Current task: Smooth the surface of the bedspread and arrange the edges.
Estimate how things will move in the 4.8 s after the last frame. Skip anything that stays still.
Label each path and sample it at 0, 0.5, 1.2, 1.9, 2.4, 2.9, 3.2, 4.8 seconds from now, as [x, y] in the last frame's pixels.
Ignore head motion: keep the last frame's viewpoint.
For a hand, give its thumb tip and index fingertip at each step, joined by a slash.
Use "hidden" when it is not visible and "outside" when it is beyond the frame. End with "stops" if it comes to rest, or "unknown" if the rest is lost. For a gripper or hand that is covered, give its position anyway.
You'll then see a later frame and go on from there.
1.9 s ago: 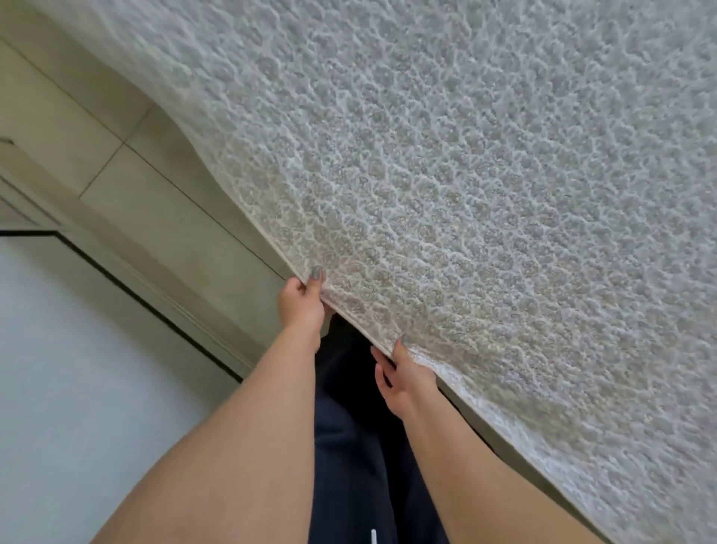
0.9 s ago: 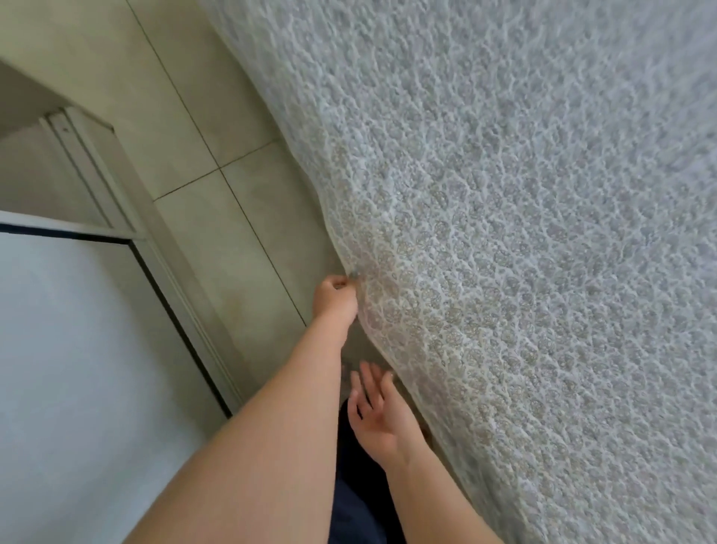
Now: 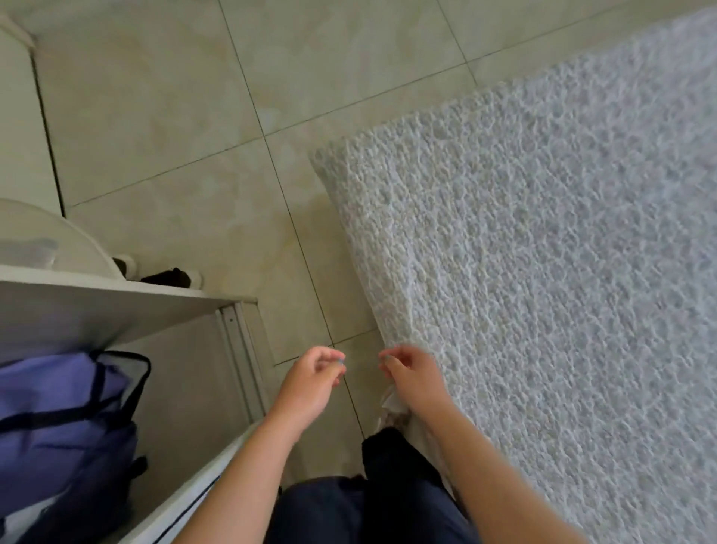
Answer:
white quilted bedspread: [560, 269] [560, 269] [560, 269] [560, 269] [468, 258] [594, 187] [632, 189] hidden
left hand: [339, 359]/[347, 358] [253, 81]/[263, 86] outside [485, 7]/[483, 11] [541, 88]/[504, 120] [530, 10]/[518, 29] [527, 8]/[522, 22] unknown
right hand: [386, 358]/[378, 358] [354, 106]/[343, 106] outside [428, 83]/[433, 82] [435, 134]/[439, 135] [456, 55]/[449, 81] [455, 87]/[429, 101] unknown

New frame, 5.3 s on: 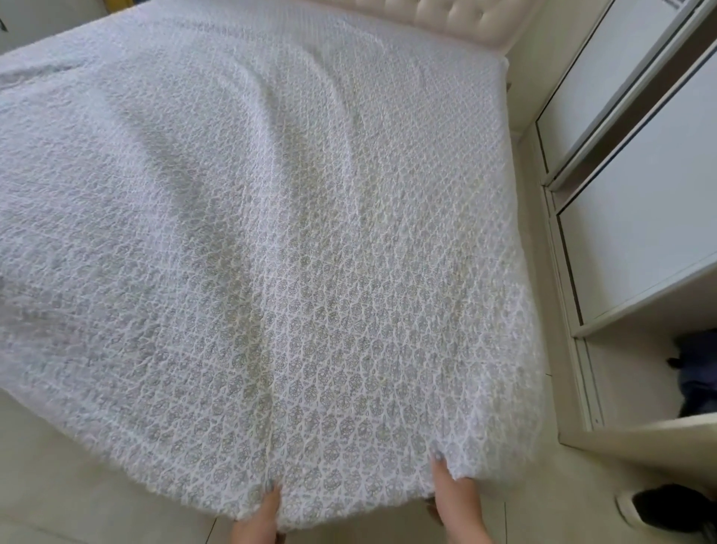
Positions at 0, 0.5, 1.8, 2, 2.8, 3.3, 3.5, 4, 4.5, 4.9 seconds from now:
white quilted bedspread: hidden hidden [511, 294] [517, 299] [485, 293] [134, 167] stops

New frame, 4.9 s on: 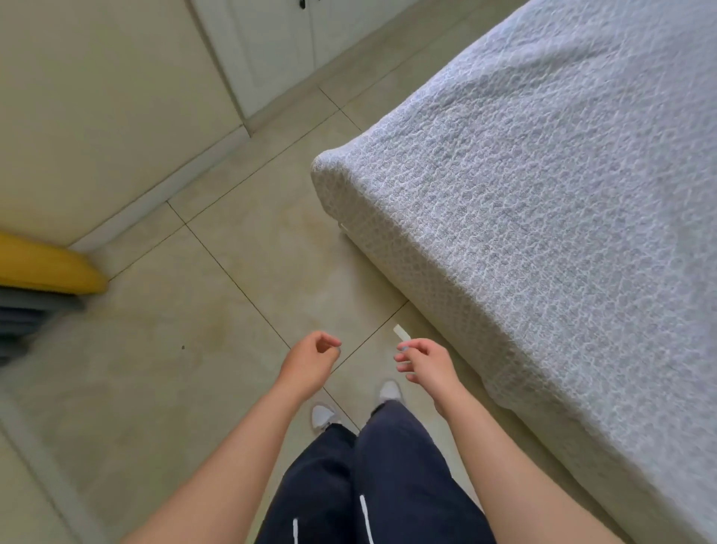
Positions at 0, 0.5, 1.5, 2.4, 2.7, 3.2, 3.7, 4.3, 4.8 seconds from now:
white quilted bedspread: [583, 213] [583, 213] [581, 180] [576, 157] [579, 181] [579, 181] [592, 233] [665, 228] [659, 225]
left hand: [336, 347]/[340, 345] [321, 211]/[323, 209] [354, 164]/[348, 171] [335, 166]/[330, 175] [352, 195]/[343, 203] [448, 278]/[440, 287] [470, 290]/[464, 300] [479, 284]/[469, 296] [467, 285]/[453, 300]
right hand: [411, 353]/[398, 351] [370, 229]/[365, 232] [389, 198]/[378, 199] [368, 202]/[356, 197] [393, 235]/[388, 233] [473, 306]/[467, 306] [521, 330]/[504, 336] [544, 343]/[530, 347] [534, 344]/[517, 349]

